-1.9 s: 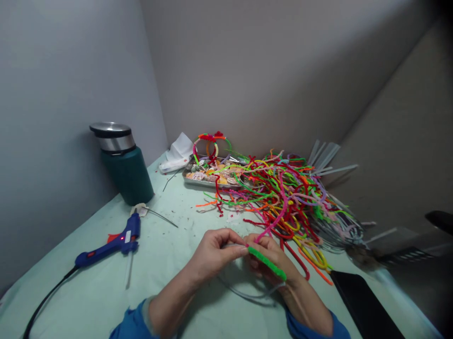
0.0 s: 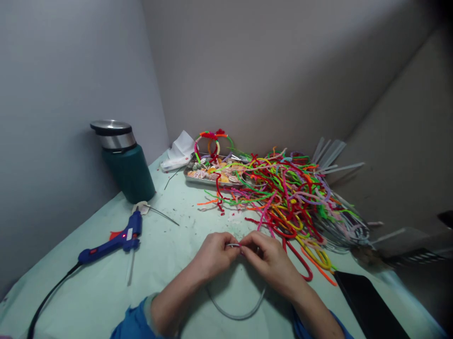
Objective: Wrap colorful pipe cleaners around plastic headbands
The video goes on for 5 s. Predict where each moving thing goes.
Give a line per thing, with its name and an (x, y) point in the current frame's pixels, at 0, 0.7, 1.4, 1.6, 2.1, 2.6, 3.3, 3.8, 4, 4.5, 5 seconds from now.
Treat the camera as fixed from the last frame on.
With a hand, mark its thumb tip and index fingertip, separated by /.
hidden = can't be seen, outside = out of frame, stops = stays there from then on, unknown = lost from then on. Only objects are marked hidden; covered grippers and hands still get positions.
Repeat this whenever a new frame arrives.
white headband with green wrapping: (236, 284) (234, 286) (238, 283) (239, 276) (242, 276) (244, 277) (242, 267) (244, 282) (244, 280) (240, 258) (240, 260)
pink pipe cleaner: (261, 218) (261, 219) (259, 218) (258, 216) (259, 215) (262, 215) (264, 211) (272, 211) (271, 211) (278, 218) (277, 232)
left hand: (239, 249)/(238, 254) (234, 251)/(236, 255) (245, 244)/(239, 253) (243, 237)/(237, 247) (242, 236)/(236, 243) (244, 239)/(241, 244) (242, 234)/(242, 236) (248, 249)/(247, 252) (248, 248)/(247, 252) (233, 226)/(227, 231) (234, 227)/(229, 233)
right hand: (244, 248)/(241, 251) (241, 250)/(240, 252) (243, 248)/(244, 251) (252, 236)/(244, 236) (249, 246)/(243, 249) (245, 248)/(246, 255) (261, 225)/(259, 231) (265, 224)/(257, 218) (265, 225)/(257, 220) (265, 226)/(257, 230) (252, 253)/(247, 252)

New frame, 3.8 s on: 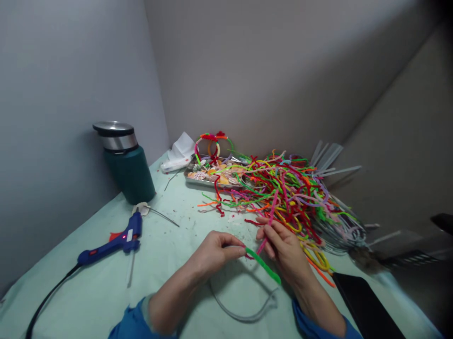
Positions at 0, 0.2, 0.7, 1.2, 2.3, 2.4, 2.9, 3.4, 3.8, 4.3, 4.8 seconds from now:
white headband with green wrapping: (245, 283) (245, 282) (240, 260) (241, 261) (237, 264) (236, 267) (238, 283) (241, 285) (240, 286) (246, 292) (244, 292)
pink pipe cleaner: (273, 213) (272, 213) (278, 220) (277, 234) (276, 261) (277, 261) (267, 276) (254, 283) (302, 244) (329, 259) (316, 247)
left hand: (248, 251)/(247, 254) (249, 250)/(248, 253) (234, 227)/(227, 233) (235, 229)/(230, 234) (231, 225)/(231, 235) (232, 227)/(231, 237) (242, 241)/(240, 254) (244, 248)/(246, 255) (244, 244)/(239, 245) (248, 249)/(243, 248) (241, 252)/(240, 251)
right hand: (265, 225)/(257, 220) (266, 226)/(257, 222) (265, 227)/(257, 231) (252, 254)/(248, 253) (254, 249)/(245, 249) (256, 243)/(252, 249) (252, 243)/(246, 235) (245, 244)/(244, 247) (243, 246)/(239, 251) (244, 250)/(245, 254) (242, 252)/(242, 256)

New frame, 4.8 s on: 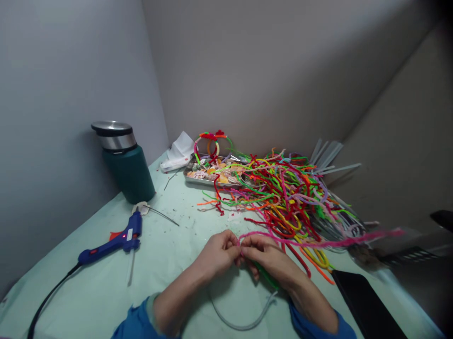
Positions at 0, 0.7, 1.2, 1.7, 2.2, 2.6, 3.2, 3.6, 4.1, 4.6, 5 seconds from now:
pink pipe cleaner: (315, 245) (297, 276) (281, 279) (280, 276) (278, 280) (265, 280) (270, 278) (275, 275) (292, 236) (288, 217) (290, 214)
left hand: (240, 250)/(239, 249) (234, 253)/(235, 251) (236, 247)/(234, 247) (237, 245)/(237, 245) (239, 244)/(239, 245) (240, 245)/(240, 246) (242, 248)/(241, 249) (242, 247)/(240, 248) (242, 244)/(237, 252) (248, 246)/(243, 253) (250, 246)/(244, 252)
right hand: (241, 250)/(241, 254) (239, 246)/(243, 254) (240, 247)/(241, 247) (241, 247)/(242, 249) (242, 247)/(246, 253) (243, 248)/(246, 254) (241, 245)/(246, 255) (240, 247)/(246, 253) (242, 246)/(245, 252) (246, 233)/(250, 245) (248, 231)/(253, 244)

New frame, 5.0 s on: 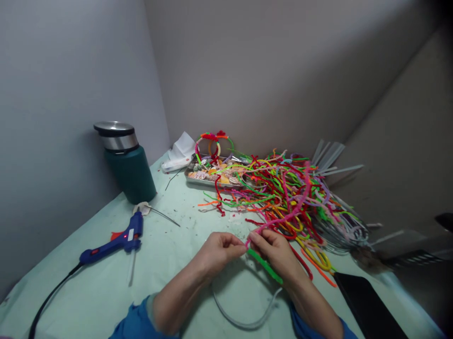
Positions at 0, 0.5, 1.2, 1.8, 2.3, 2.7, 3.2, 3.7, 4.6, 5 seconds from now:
white headband with green wrapping: (246, 287) (251, 272) (245, 263) (245, 265) (247, 267) (247, 266) (245, 266) (245, 266) (241, 257) (240, 261)
pink pipe cleaner: (292, 216) (279, 206) (273, 206) (274, 205) (281, 206) (276, 209) (283, 209) (285, 209) (291, 216) (306, 220)
left hand: (252, 247)/(245, 253) (245, 233)/(238, 239) (239, 229)/(235, 234) (238, 228)/(238, 233) (239, 230)/(239, 231) (240, 231)/(238, 235) (238, 230)/(238, 234) (239, 231)/(238, 234) (234, 226)/(224, 235) (236, 229)/(224, 238)
right hand: (249, 232)/(255, 245) (252, 239)/(252, 244) (245, 239)/(243, 239) (249, 237)/(248, 233) (249, 237)/(249, 236) (246, 238)/(246, 239) (246, 242)/(246, 236) (245, 241)/(244, 236) (253, 235)/(250, 235) (255, 234)/(252, 231)

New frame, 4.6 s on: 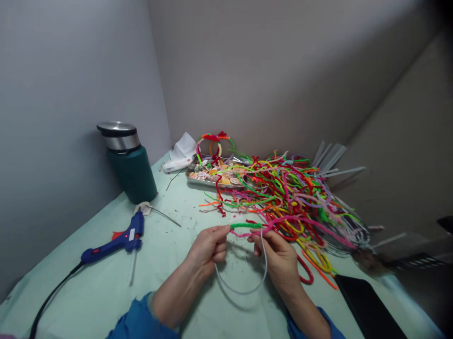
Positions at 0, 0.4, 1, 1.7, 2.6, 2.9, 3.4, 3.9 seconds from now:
white headband with green wrapping: (241, 258) (241, 262) (241, 273) (244, 299) (245, 285) (244, 285) (245, 287) (247, 290)
pink pipe cleaner: (292, 218) (307, 221) (295, 210) (303, 232) (327, 256) (338, 257) (328, 256) (301, 224)
left hand: (235, 227)/(225, 236) (237, 230)/(225, 239) (242, 235)/(233, 243) (254, 256)/(248, 264) (249, 245)/(244, 257) (249, 246)/(244, 257) (252, 244)/(240, 258) (251, 248)/(245, 258)
right hand: (254, 236)/(251, 236) (256, 235)/(253, 232) (260, 232)/(257, 232) (255, 261)/(249, 261) (249, 251)/(247, 246) (248, 250)/(246, 250) (246, 252)/(245, 248) (254, 234)/(256, 246)

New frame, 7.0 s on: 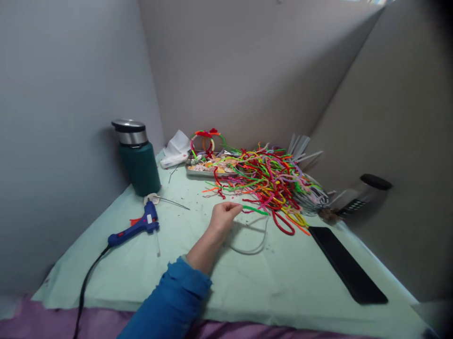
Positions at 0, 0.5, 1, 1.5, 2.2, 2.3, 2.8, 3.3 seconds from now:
pink pipe cleaner: (266, 203) (266, 206) (270, 198) (270, 205) (270, 206) (271, 206) (272, 212) (237, 181)

